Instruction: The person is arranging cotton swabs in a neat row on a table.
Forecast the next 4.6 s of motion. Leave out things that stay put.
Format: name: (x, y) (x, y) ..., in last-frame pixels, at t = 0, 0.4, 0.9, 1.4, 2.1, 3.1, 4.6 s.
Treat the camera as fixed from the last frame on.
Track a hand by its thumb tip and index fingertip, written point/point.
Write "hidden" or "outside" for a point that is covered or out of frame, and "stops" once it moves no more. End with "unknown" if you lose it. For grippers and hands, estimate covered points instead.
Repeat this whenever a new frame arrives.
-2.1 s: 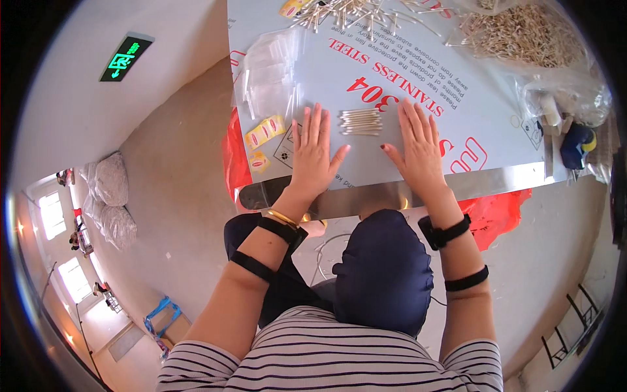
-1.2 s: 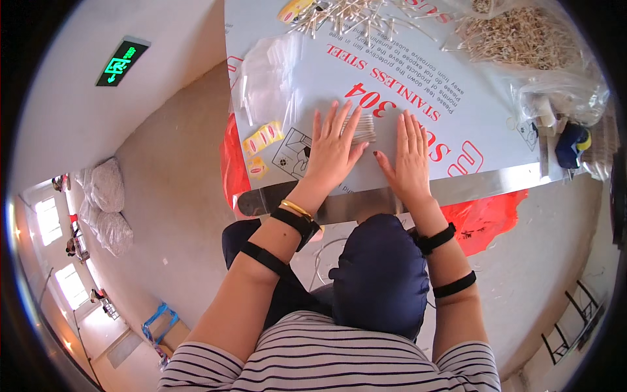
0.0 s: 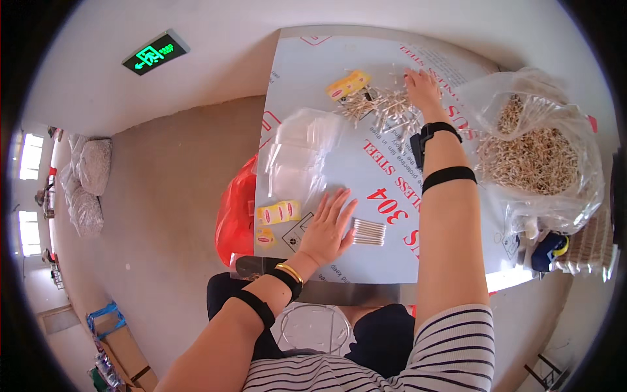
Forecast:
loose pile of cotton swabs: (390, 108) (383, 114) (379, 142) (394, 156) (405, 164) stops
right hand: (400, 79)/(405, 68) (389, 123)/(392, 105) (360, 116)/(351, 101) (413, 155)/(407, 142) (412, 179)/(411, 172) (400, 161)/(400, 157) (495, 254)/(493, 252)

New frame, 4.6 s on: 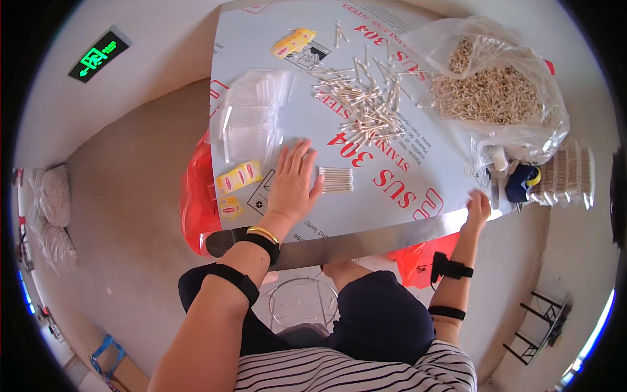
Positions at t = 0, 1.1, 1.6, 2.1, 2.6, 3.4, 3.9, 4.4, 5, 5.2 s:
right hand: (470, 191)/(468, 190) (391, 93)/(390, 87) (361, 85)/(359, 85) (395, 90)/(396, 89) (444, 198)/(444, 197) (378, 98)/(380, 95) (429, 165)/(425, 155) (459, 249)/(456, 246) (364, 280)/(361, 279) (342, 271)/(342, 270)

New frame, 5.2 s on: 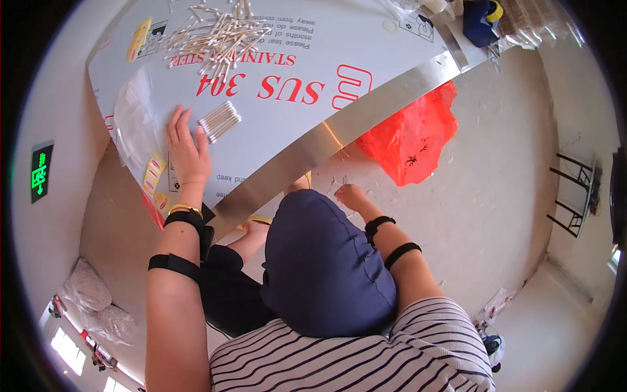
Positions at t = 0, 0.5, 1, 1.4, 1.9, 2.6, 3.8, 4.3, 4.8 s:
single cotton swab: hidden hidden hidden hidden hidden hidden hidden (411, 140) (399, 159)
left hand: (202, 124)/(193, 108) (200, 127)/(190, 110) (202, 123)/(191, 108) (210, 131)/(196, 110) (195, 132)/(183, 112) (193, 125)/(184, 105) (178, 130)/(167, 109) (179, 131)/(169, 111) (200, 130)/(191, 109)
right hand: (336, 195)/(337, 194) (354, 193)/(355, 194) (383, 164)/(389, 166) (385, 178)/(385, 177) (354, 201)/(354, 201) (348, 175)/(351, 174) (354, 130)/(359, 127) (395, 139)/(399, 135) (389, 152)/(396, 168)

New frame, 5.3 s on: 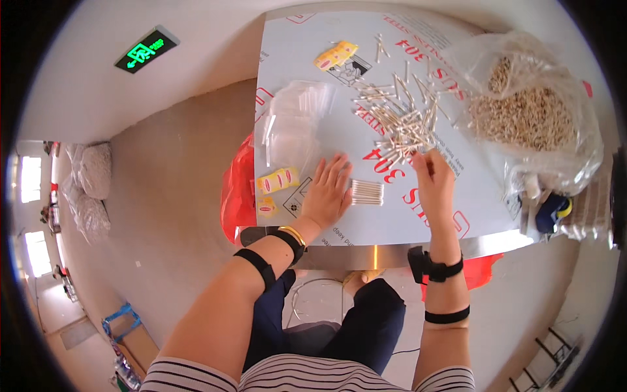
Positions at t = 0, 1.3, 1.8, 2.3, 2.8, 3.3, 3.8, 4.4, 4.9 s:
left hand: (349, 190)/(348, 165) (233, 268)/(239, 265) (230, 382)/(232, 381) outside (246, 371)/(259, 379) (226, 318)/(234, 321) (193, 373)/(209, 358) (371, 226)/(360, 195) (371, 193)/(363, 166)
right hand: (419, 153)/(422, 166) (502, 285)/(503, 283) (393, 365)/(391, 359) outside (382, 386)/(380, 382) (421, 343)/(417, 336) (477, 316)/(466, 311) (459, 235)/(444, 235) (431, 207)/(447, 189)

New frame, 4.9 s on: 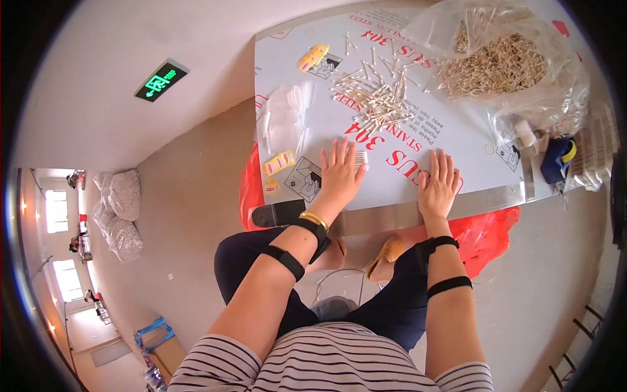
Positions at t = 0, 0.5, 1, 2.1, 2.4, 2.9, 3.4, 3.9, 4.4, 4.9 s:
row of aligned cotton swabs: (354, 159) (355, 163) (354, 173) stops
single cotton swab: hidden hidden hidden hidden hidden hidden (339, 132) (488, 220) hidden hidden
left hand: (362, 167)/(351, 145) (355, 171)/(352, 151) (353, 183)/(351, 162) (343, 142)/(345, 135) (332, 142)/(334, 134) (356, 147)/(350, 125) (348, 135)/(342, 134) (477, 208)/(475, 202) (349, 165)/(353, 161) (320, 133)/(313, 129)

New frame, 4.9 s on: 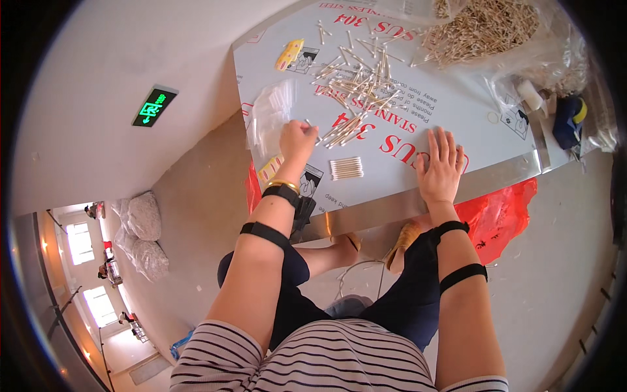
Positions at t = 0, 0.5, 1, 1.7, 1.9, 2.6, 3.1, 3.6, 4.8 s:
single cotton swab: (311, 125) (326, 135) (326, 133) stops
single cotton swab: hidden hidden (344, 122) (436, 178) (522, 214) hidden hidden hidden hidden
small bunch of cotton swabs: (345, 132) (345, 132) (345, 132) (345, 132) (345, 132) (360, 127) (349, 127) hidden (354, 132)
left hand: (315, 128)/(308, 126) (323, 140)/(322, 133) (341, 126)/(339, 127) (438, 185)/(440, 177) (514, 218)/(512, 207) (351, 134)/(345, 126) (361, 154)/(350, 124) unknown

